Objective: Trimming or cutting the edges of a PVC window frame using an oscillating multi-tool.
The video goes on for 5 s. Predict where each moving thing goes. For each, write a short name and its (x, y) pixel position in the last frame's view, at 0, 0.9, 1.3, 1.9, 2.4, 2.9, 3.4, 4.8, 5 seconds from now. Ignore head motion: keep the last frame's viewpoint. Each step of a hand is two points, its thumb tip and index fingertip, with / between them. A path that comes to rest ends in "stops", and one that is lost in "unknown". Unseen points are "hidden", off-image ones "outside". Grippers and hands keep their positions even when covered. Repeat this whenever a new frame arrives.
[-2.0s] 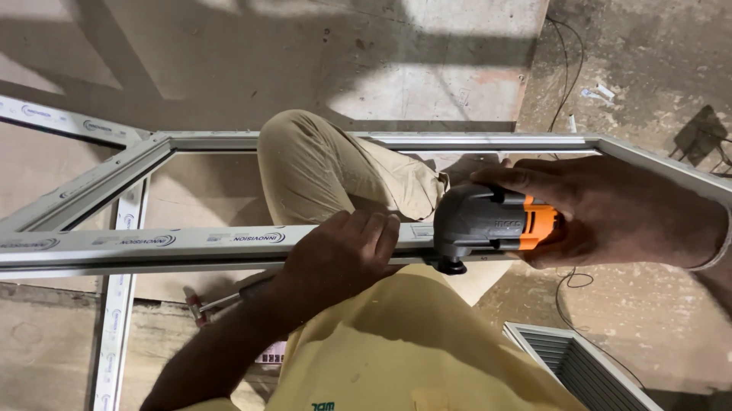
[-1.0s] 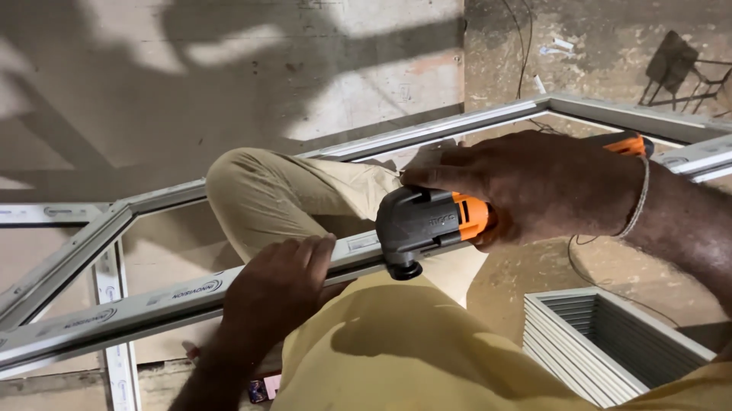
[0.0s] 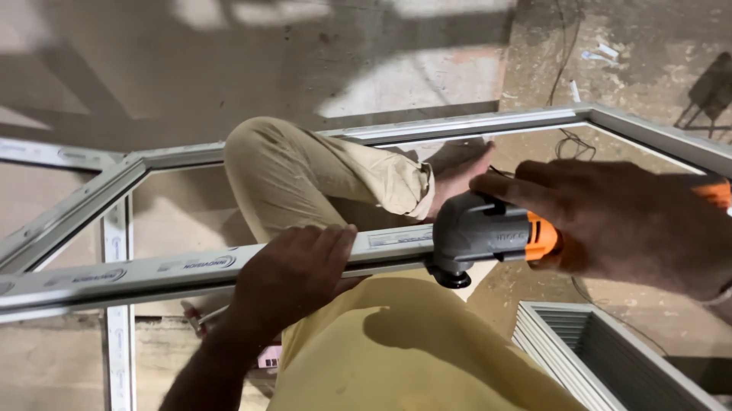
orange and grey oscillating multi-tool: (555, 231) (515, 237) (514, 236) (509, 236) (513, 247) (508, 248) (509, 243) (509, 252) (509, 251)
white PVC window frame: (364, 249) (337, 252) (341, 253) (340, 252) (341, 253) (342, 254) (342, 254) (338, 255) (336, 256)
right hand: (540, 266)/(477, 189) (519, 269)/(451, 191) (516, 273)/(451, 195) (510, 270)/(445, 190) (512, 281)/(449, 190) (504, 289)/(441, 196) (501, 286)/(439, 200) (509, 294)/(446, 207) (509, 281)/(449, 205)

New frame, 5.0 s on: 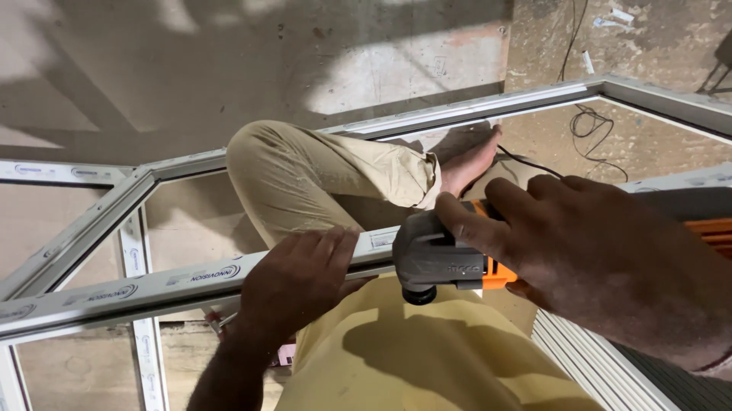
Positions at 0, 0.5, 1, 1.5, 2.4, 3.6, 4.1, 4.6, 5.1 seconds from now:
orange and grey oscillating multi-tool: (524, 247) (533, 240) (543, 232) (548, 229) (557, 230) (559, 230) (530, 238) (491, 248) (495, 244)
white PVC window frame: (343, 256) (342, 253) (339, 253) (336, 255) (332, 257) stops
left hand: (371, 283)/(348, 228) (370, 283)/(344, 228) (369, 282)/(344, 228) (363, 280)/(340, 231) (353, 278)/(336, 230) (356, 283)/(334, 233) (357, 285)/(331, 230) (351, 287)/(329, 232) (353, 290)/(332, 233)
right hand: (524, 278)/(457, 199) (526, 282)/(465, 194) (536, 263)/(466, 182) (535, 247)/(470, 178) (542, 257)/(477, 183) (545, 267)/(487, 191) (521, 263)/(453, 192) (493, 288)/(422, 200) (495, 287)/(423, 195)

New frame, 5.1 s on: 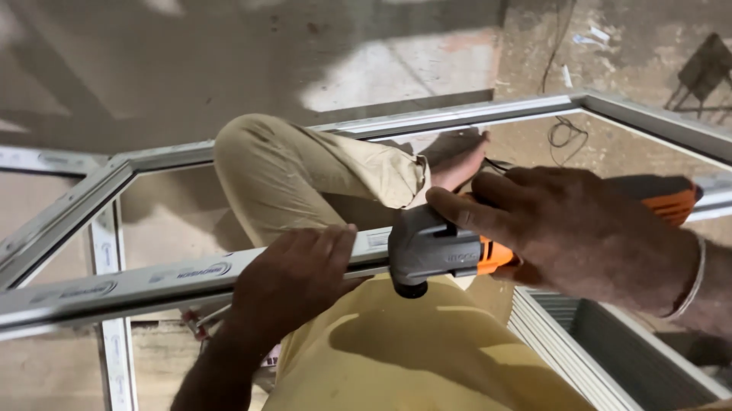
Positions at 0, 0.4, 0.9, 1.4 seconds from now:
orange and grey oscillating multi-tool: (509, 240) (571, 231) (512, 236) (508, 242)
right hand: (507, 282)/(439, 191) (557, 271)/(495, 182) (502, 270)/(441, 196) (510, 282)/(439, 195)

